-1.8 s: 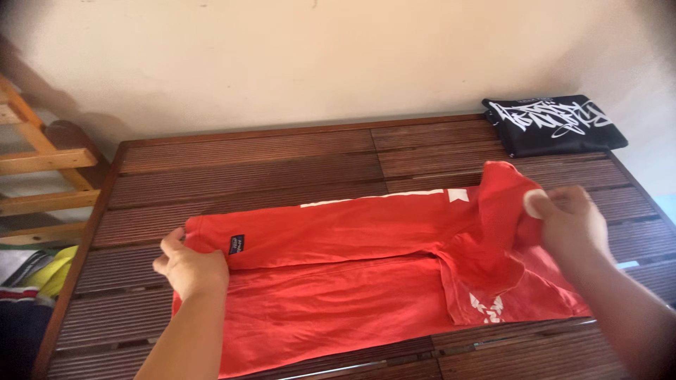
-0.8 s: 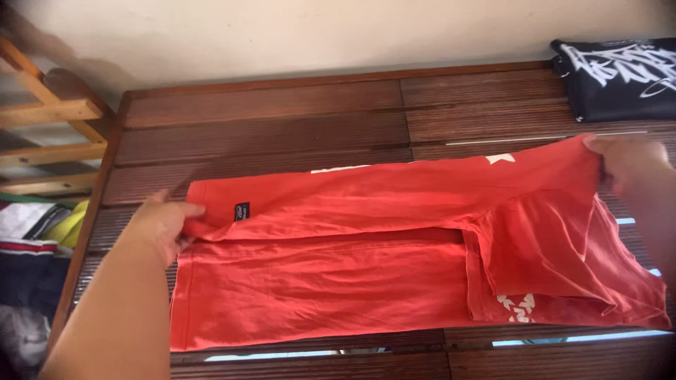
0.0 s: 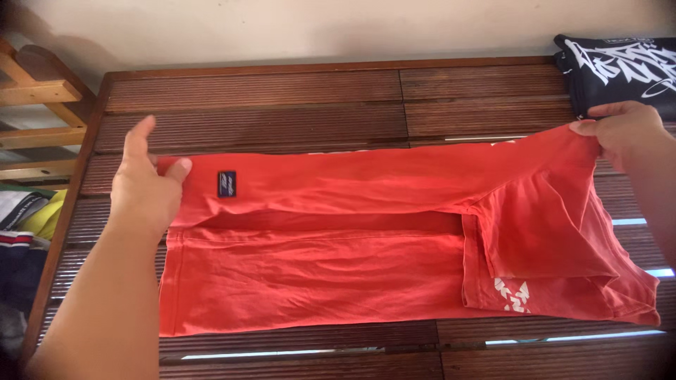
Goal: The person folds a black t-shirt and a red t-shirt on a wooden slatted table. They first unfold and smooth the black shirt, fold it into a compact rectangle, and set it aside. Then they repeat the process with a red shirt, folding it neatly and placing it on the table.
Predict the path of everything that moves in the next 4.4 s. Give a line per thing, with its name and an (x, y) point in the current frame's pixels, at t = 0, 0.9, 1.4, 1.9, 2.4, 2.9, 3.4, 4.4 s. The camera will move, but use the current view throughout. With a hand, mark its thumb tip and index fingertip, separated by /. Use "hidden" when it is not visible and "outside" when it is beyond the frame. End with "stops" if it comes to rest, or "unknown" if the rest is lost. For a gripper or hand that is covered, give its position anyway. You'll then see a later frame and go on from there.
red t-shirt: (396, 232) (380, 232) (385, 239) (389, 230) (385, 227) (392, 229) (384, 233) (388, 237)
left hand: (188, 173)/(151, 128) (279, 204)/(265, 172) (492, 261)/(514, 240) (495, 193)/(495, 182) (454, 265)/(429, 249) (495, 164)/(447, 161) (462, 167)/(419, 152) (494, 248)/(457, 167)
right hand: (573, 126)/(589, 117) (553, 248)/(560, 207) (555, 217)/(563, 191) (584, 142)/(531, 173) (552, 187)/(544, 175) (582, 151)/(564, 143) (569, 138)/(547, 146) (506, 163)/(509, 158)

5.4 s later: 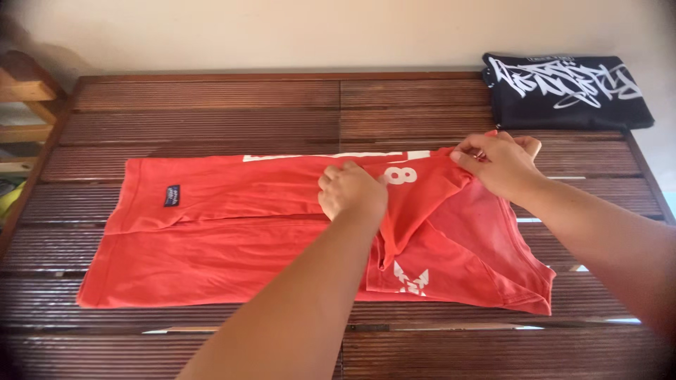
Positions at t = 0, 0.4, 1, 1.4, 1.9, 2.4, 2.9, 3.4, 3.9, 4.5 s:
red t-shirt: (317, 227) (312, 229) (318, 235) (303, 231) (273, 245) (269, 249) (319, 236) (353, 237) (390, 226) (394, 223)
left hand: (382, 175)/(351, 173) (377, 155)/(353, 139) (285, 230)/(275, 193) (125, 219)/(137, 211) (171, 192)/(161, 164) (109, 196)/(90, 194) (155, 206)/(128, 202) (247, 222)/(228, 179) (302, 223)/(292, 176) (386, 185)/(386, 164)
right hand: (455, 156)/(458, 155) (470, 145)/(479, 139) (403, 189)/(404, 153) (318, 227)/(321, 187) (250, 227)/(257, 183) (210, 247)/(210, 196) (175, 261)/(188, 209) (248, 186)/(235, 200) (307, 190)/(305, 179) (436, 201)/(459, 168)

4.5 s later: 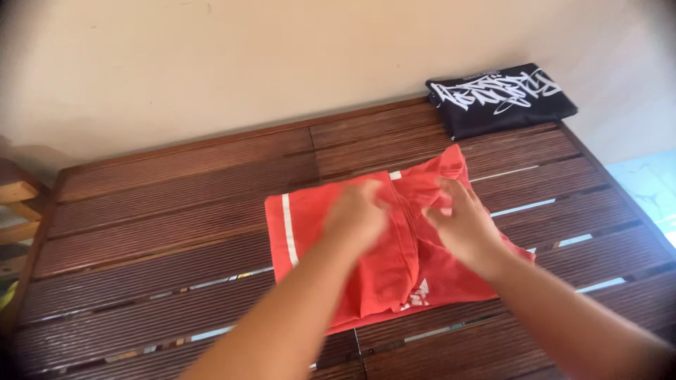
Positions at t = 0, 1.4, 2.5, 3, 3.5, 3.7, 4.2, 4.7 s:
red t-shirt: (391, 241) (312, 234) (343, 255) (333, 252) (334, 248) (340, 250) (339, 270) (337, 264)
left hand: (377, 208)/(372, 190) (253, 306)/(231, 290) (265, 161)/(248, 155) (255, 254)/(243, 254) (292, 296)/(288, 302) (298, 314)/(301, 293) (280, 315)/(289, 316) (288, 258)/(278, 253)
right hand: (423, 213)/(433, 182) (346, 329)/(333, 310) (358, 149)/(365, 138) (402, 233)/(410, 249) (414, 268)/(413, 270) (416, 277)/(411, 277) (414, 284)/(404, 290) (389, 232)/(391, 226)

